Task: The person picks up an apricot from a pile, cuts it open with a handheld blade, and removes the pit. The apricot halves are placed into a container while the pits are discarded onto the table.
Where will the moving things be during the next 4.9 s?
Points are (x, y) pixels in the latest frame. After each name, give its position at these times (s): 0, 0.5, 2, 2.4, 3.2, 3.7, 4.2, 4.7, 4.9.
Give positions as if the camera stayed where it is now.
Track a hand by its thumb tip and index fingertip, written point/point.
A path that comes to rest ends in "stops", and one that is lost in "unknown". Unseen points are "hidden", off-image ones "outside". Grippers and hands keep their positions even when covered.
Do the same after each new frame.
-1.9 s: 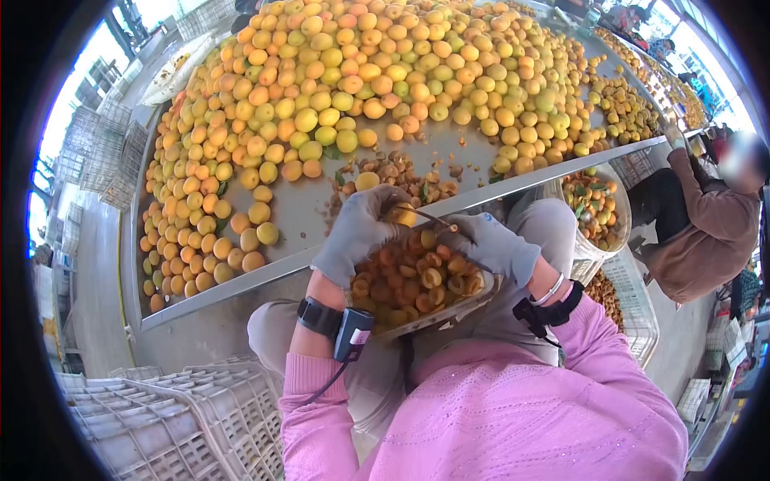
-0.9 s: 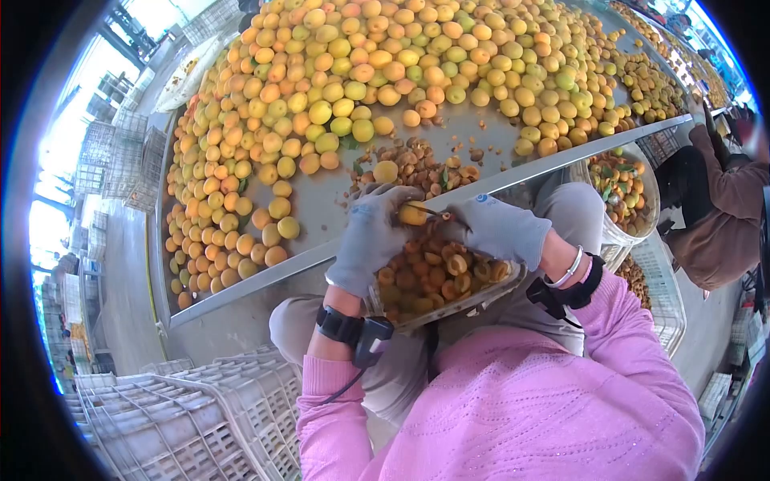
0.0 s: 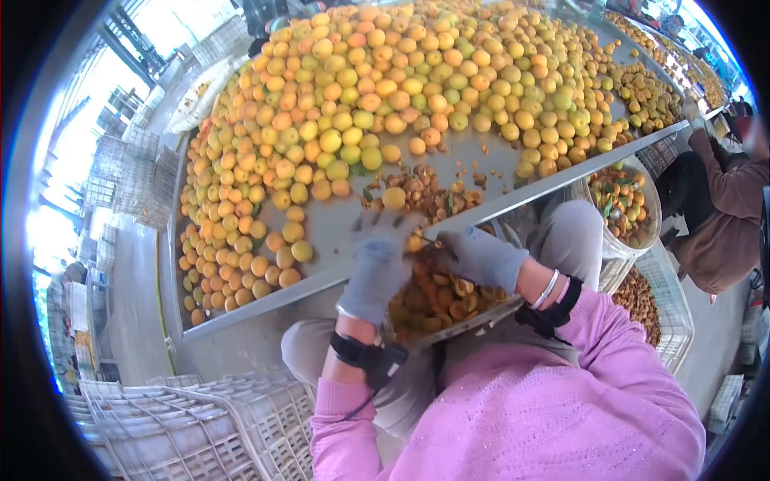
small curved knife: (431, 240) (439, 245) (462, 168) (437, 178) (452, 191) (436, 186) (454, 153) (381, 183) (380, 182)
orange apricot: (413, 240) (416, 242) (444, 215) (421, 211) (417, 215) (418, 219) (440, 273) hidden hidden
left hand: (410, 252)/(414, 219) (420, 256)/(418, 226) (451, 211)/(442, 196) (408, 196)/(420, 198) (399, 203)/(417, 201) (403, 205)/(418, 201) (414, 227)/(411, 231) (375, 207)/(373, 208) (377, 209)/(378, 211)
right hand: (435, 256)/(445, 251) (450, 260)/(451, 254) (454, 181)/(437, 195) (427, 181)/(427, 187) (439, 210)/(439, 209) (425, 212)/(428, 204) (446, 175)/(456, 173) (400, 195)/(397, 184) (393, 197)/(393, 184)

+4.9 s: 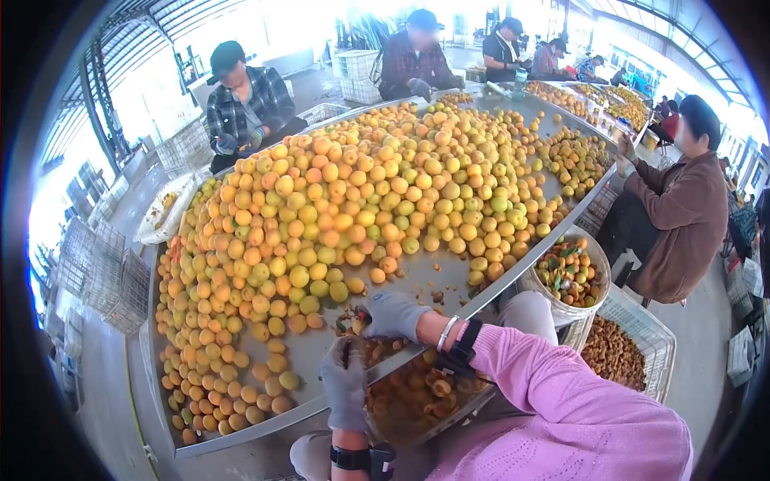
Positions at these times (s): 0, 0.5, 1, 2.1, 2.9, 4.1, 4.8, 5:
small curved knife: (353, 315) (366, 290) (383, 310) (371, 324) (379, 317) (403, 349) (422, 352) (426, 348)
yellow apricot: (361, 328) (354, 323) (368, 334) (359, 343) (349, 337) (376, 354) (396, 355) (400, 345)
left hand: (356, 342)/(357, 342) (354, 336)/(339, 313) (376, 339)/(365, 319) (351, 344)/(364, 329) (337, 336)/(350, 329) (374, 354)/(379, 337) (405, 365)/(403, 339) (402, 353)/(402, 327)
right hand: (367, 328)/(363, 315) (364, 302)/(362, 326) (377, 323)/(372, 337) (378, 344)/(378, 348) (382, 331)/(394, 323) (404, 364)/(401, 359) (421, 366)/(406, 361) (423, 367)/(406, 359)

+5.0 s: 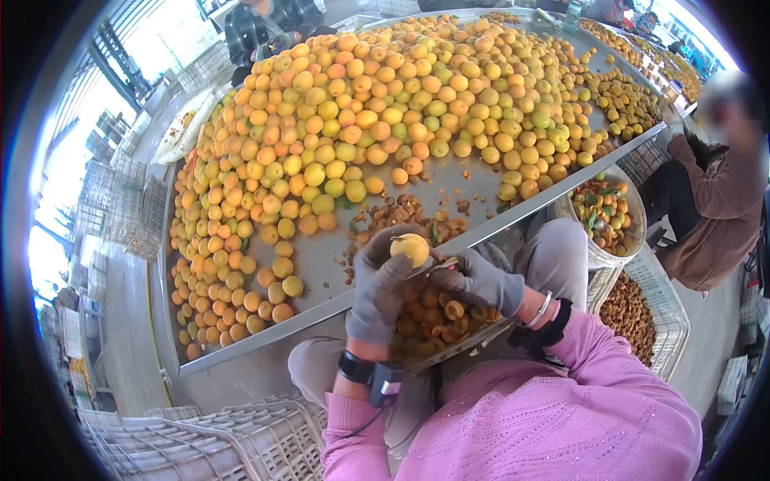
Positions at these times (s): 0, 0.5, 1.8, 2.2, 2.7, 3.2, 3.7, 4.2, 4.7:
small curved knife: (440, 260) (446, 263) (399, 217) (411, 235) (456, 200) (436, 178) (410, 185) (448, 135) (421, 132)
yellow apricot: (409, 250) (409, 267) hidden (413, 272) (450, 252) (433, 233) (402, 244) (388, 219) (386, 233)
left hand: (409, 258)/(415, 230) (410, 278)/(416, 254) (390, 249)/(408, 240) (401, 256)/(416, 246) (436, 277)/(437, 269) (421, 263)/(413, 249) (402, 251)/(382, 230) (392, 205)/(390, 200) (360, 206)/(391, 212)
right hand: (435, 281)/(417, 269) (448, 281)/(434, 271) (408, 232)/(415, 227) (408, 250)/(413, 242) (448, 219)/(435, 223) (419, 233)/(412, 213) (389, 209)/(387, 207) (422, 153)/(418, 169) (392, 154)/(385, 159)

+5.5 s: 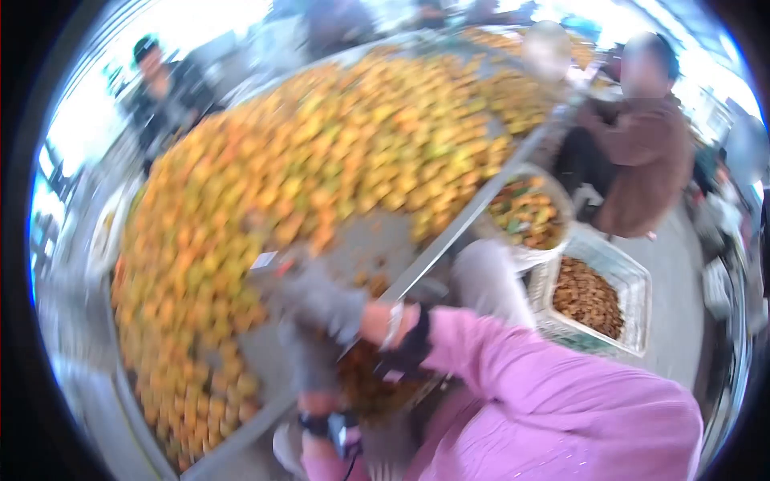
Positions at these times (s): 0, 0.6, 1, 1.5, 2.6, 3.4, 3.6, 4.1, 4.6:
small curved knife: (267, 255) (270, 257) (305, 228) (270, 250) (319, 213) (271, 266) (256, 286) (275, 318) (276, 320)
yellow-green apricot: (275, 275) (275, 275) (275, 275) (275, 275) (275, 275) (270, 278) (258, 304) (273, 333) (278, 335)
left hand: (336, 316)/(312, 296) (327, 308)/(313, 289) (286, 292)/(298, 286) (342, 317)/(315, 301) (312, 305)/(307, 296) (273, 320)/(273, 313) (239, 327)/(254, 308) (246, 329)/(267, 318) (258, 328)/(277, 325)
right hand: (260, 272)/(263, 275) (253, 279)/(261, 287) (284, 241)/(284, 256) (254, 280)/(265, 288) (300, 228)/(300, 228) (272, 289)/(278, 264) (265, 327)/(266, 292) (281, 335)/(295, 335) (280, 335)/(288, 325)

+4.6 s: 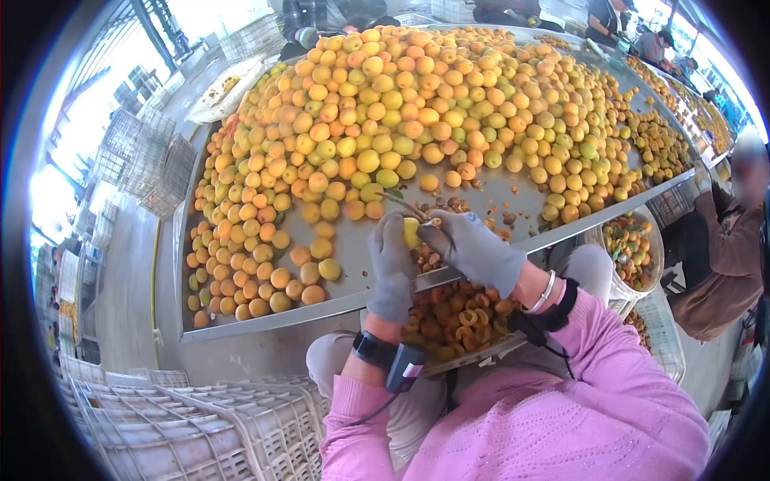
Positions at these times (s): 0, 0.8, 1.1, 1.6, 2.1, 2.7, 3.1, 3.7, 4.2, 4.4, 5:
small curved knife: (421, 216) (474, 233) (478, 232) (485, 235) (481, 237) (490, 237) (482, 235) (490, 235) (486, 233) stops
yellow-green apricot: (410, 232) (445, 241) (448, 242) (448, 244) (445, 244) (468, 245) (448, 231) (455, 224) (456, 218) (456, 218) (466, 207)
left hand: (397, 216)/(415, 223) (445, 233)/(441, 220) (435, 227)/(448, 223) (433, 224)/(451, 223) (434, 227)/(443, 221) (452, 201)/(466, 201) (436, 208)/(453, 207) (440, 207)/(457, 211) (444, 210)/(464, 214) (439, 212)/(462, 214) (447, 207)/(469, 198)
right hand: (422, 230)/(426, 228) (479, 245)/(479, 238) (476, 248)/(478, 245) (480, 247)/(482, 246) (479, 250)/(479, 247) (491, 257)/(490, 257) (487, 249)/(488, 252) (492, 249)/(494, 253) (487, 251)/(493, 253) (488, 248)/(491, 249) (488, 241)/(479, 228)

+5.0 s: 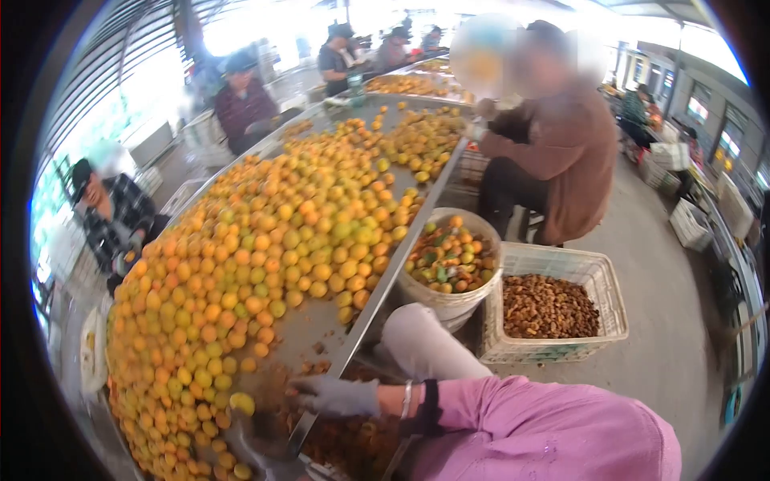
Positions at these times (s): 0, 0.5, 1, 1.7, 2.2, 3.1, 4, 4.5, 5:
small curved knife: (286, 391) (253, 408) (262, 412) (286, 389) (291, 395) (281, 405) (293, 413) (292, 409) (276, 365)
yellow-green apricot: (242, 404) (230, 417) (236, 417) (265, 391) (272, 394) (255, 409) (262, 421) (261, 421) (273, 407)
left hand: (235, 410)/(246, 389) (221, 430)/(232, 404) (224, 428)/(235, 400) (253, 402)/(267, 385) (273, 395)/(274, 386) (250, 409)/(247, 398) (267, 432)/(271, 412) (264, 417)/(262, 404) (281, 402)/(277, 397)
right hand: (292, 398)/(287, 387) (264, 423)/(270, 416) (266, 424)/(262, 417) (294, 398)/(297, 394) (299, 408)/(298, 405) (284, 416)/(297, 422) (301, 427)/(306, 431) (299, 429)/(303, 434) (277, 391)/(277, 394)

